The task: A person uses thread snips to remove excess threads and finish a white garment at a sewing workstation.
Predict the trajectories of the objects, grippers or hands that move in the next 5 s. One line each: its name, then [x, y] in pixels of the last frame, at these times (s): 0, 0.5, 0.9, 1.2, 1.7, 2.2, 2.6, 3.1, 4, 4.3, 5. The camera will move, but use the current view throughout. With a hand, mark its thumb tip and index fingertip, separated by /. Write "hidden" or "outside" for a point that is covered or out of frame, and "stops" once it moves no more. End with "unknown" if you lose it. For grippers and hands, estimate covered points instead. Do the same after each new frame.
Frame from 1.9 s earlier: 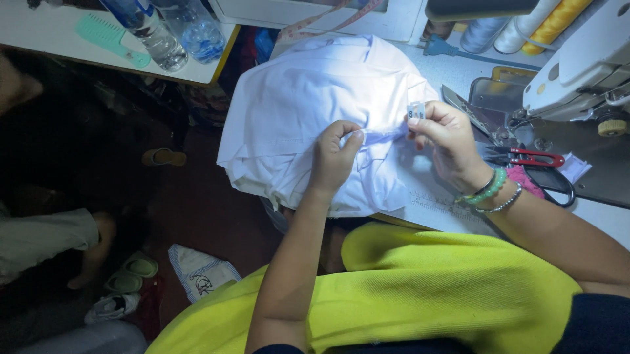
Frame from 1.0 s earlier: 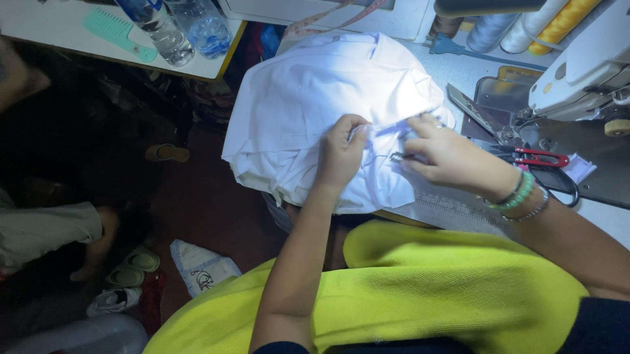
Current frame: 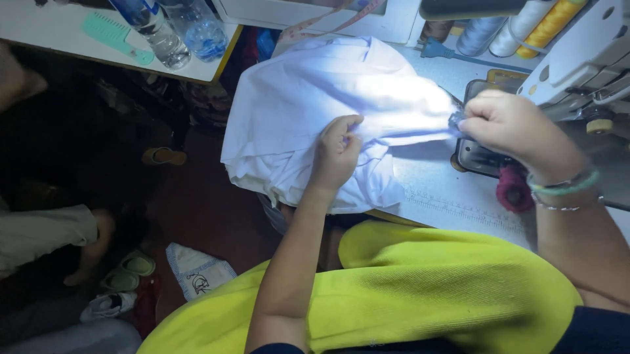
white garment: [325, 118] [323, 121] [326, 123] [323, 121] [329, 123] [329, 126] [328, 127] [327, 126] [331, 130] [331, 131] [327, 125]
razor blade: [457, 122] [422, 106] [433, 110] [437, 117] [428, 180] [428, 184] [421, 182] [333, 175] [337, 183] stops
red-handled thread snips: [531, 158] [531, 158] [531, 158] [531, 158] [531, 158] [531, 158] [531, 158] [531, 158] [525, 159] [523, 159] [449, 134]
left hand: [357, 136]/[362, 119] [359, 134]/[355, 115] [362, 151]/[351, 121] [377, 165]/[360, 132] [382, 190]/[379, 171] [375, 156]/[366, 152] [364, 154]/[357, 140] [382, 169]/[382, 161] [378, 178]/[374, 164] [368, 171]/[384, 164] [378, 157]/[395, 158]
right hand: [462, 118]/[469, 136] [418, 104]/[420, 116] [427, 100]/[428, 111] [428, 113]/[433, 124] [428, 180]/[427, 177] [428, 176]/[423, 175] [425, 170]/[410, 168] [344, 166]/[341, 165] [522, 168]/[520, 153] [522, 166]/[523, 156] [437, 145]/[450, 138]

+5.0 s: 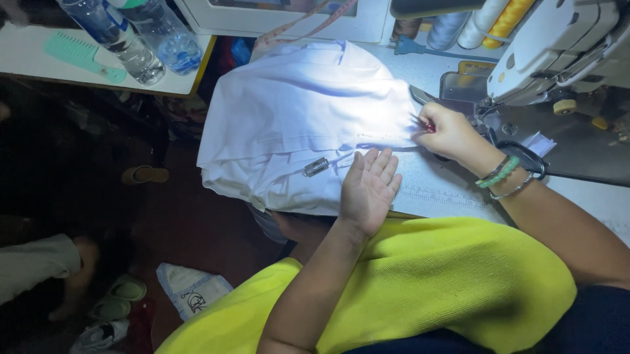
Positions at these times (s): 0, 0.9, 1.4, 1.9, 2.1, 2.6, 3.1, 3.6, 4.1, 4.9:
red-handled thread snips: [423, 123] [393, 137] [390, 139] [388, 139] [388, 139] [405, 129] [388, 139] [387, 139] [388, 140] [399, 136]
left hand: [358, 151]/[375, 151] [369, 142]/[384, 138] [374, 144]/[384, 137] [375, 144]/[382, 136] [376, 145]/[383, 136] [376, 144]/[385, 138] [376, 142]/[386, 142] [377, 144]/[386, 139] [378, 146]/[386, 137] [380, 149]/[385, 137]
right hand: [413, 134]/[425, 127] [391, 145]/[391, 130] [386, 146]/[389, 134] [385, 142]/[389, 135] [387, 140]/[391, 137] [398, 131]/[400, 127] [383, 143]/[388, 136] [384, 142]/[389, 137] [384, 141]/[390, 139] [393, 135]/[396, 135]

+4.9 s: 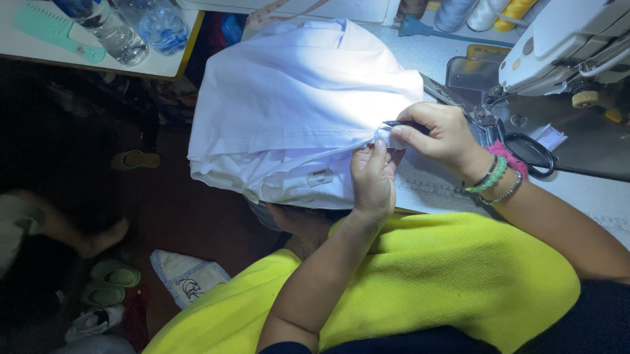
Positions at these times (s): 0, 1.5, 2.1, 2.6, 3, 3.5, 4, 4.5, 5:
red-handled thread snips: [404, 125] [394, 129] [394, 130] [412, 114] [418, 129] [420, 150] [403, 133] [397, 140] [392, 143]
left hand: [381, 138]/[387, 125] [384, 137]/[387, 123] [382, 137]/[385, 122] [382, 138]/[387, 125] [361, 131]/[392, 132] [391, 142]/[388, 144] [404, 146]/[398, 151] [412, 142]/[406, 145] [414, 144]/[409, 144]
right hand: [395, 124]/[399, 123] [386, 132]/[391, 124] [385, 131]/[389, 126] [411, 117]/[407, 120] [406, 133]/[403, 134] [407, 152]/[410, 149] [399, 138]/[404, 127] [396, 137]/[401, 133] [393, 142]/[397, 139]

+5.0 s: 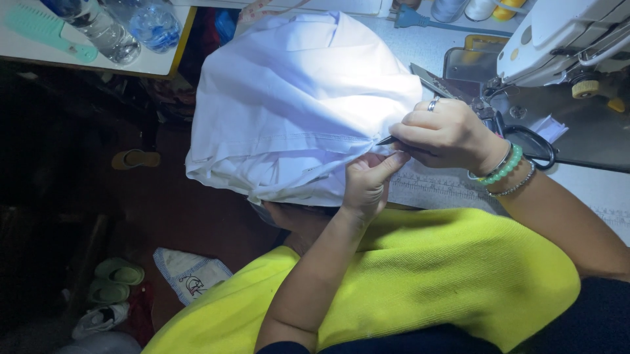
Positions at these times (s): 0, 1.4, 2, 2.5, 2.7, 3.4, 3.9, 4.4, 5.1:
red-handled thread snips: [389, 141] hidden [416, 140] [443, 129] [440, 142] [429, 113] [424, 136] [420, 142] [407, 142]
left hand: [411, 142]/[406, 141] [380, 135]/[386, 127] [386, 137]/[394, 132] [361, 132]/[379, 134] [389, 141]/[379, 128] [366, 136]/[379, 128] [372, 139]/[368, 121] [369, 138]/[360, 123] [371, 141]/[369, 127]
right hand: [390, 139]/[394, 136] [409, 110]/[411, 113] [400, 134]/[402, 135] [423, 138]/[426, 148] [422, 154]/[428, 152] [414, 133]/[411, 116] [413, 149]/[416, 144] [412, 158]/[419, 149] [398, 148]/[411, 145]

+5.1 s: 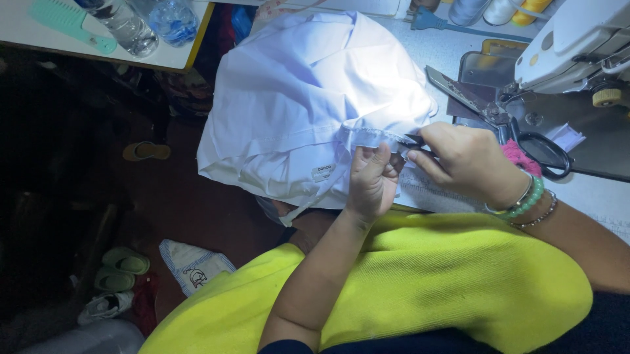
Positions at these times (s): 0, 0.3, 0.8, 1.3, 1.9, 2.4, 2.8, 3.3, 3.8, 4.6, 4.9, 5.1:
red-handled thread snips: [418, 143] [418, 142] [419, 143] [416, 143] [424, 143] [427, 147] [428, 149] [432, 153] [438, 142] [435, 150] stops
left hand: [382, 140]/[381, 127] [385, 140]/[386, 128] [386, 142]/[389, 129] [387, 142]/[394, 124] [395, 149]/[400, 120] [406, 153]/[403, 131] [409, 155]/[411, 133] [415, 156]/[417, 143] [413, 156]/[419, 142] [417, 160]/[424, 152] stops
right hand: [410, 148]/[423, 146] [411, 148]/[425, 147] [412, 149]/[426, 151] [412, 150]/[430, 157] [418, 152]/[442, 155] [416, 159]/[443, 156] [417, 162]/[441, 158] [424, 167]/[434, 148] [428, 158]/[453, 149] [426, 166]/[442, 158] stops

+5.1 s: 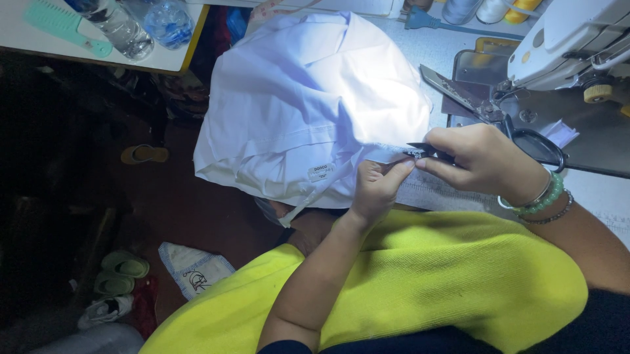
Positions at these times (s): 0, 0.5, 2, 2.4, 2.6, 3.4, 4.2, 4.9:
left hand: [415, 159]/[424, 151] [413, 159]/[422, 153] [418, 159]/[427, 156] [416, 164]/[414, 180] [418, 162]/[420, 175] [420, 159]/[435, 152] [418, 164]/[416, 178] [421, 159]/[431, 152]
right hand: [420, 166]/[435, 159] [420, 165]/[436, 160] [423, 165]/[430, 146] [419, 168]/[403, 121] [420, 167]/[401, 122] [424, 160]/[408, 112] [420, 163]/[405, 114] [426, 150]/[412, 106]

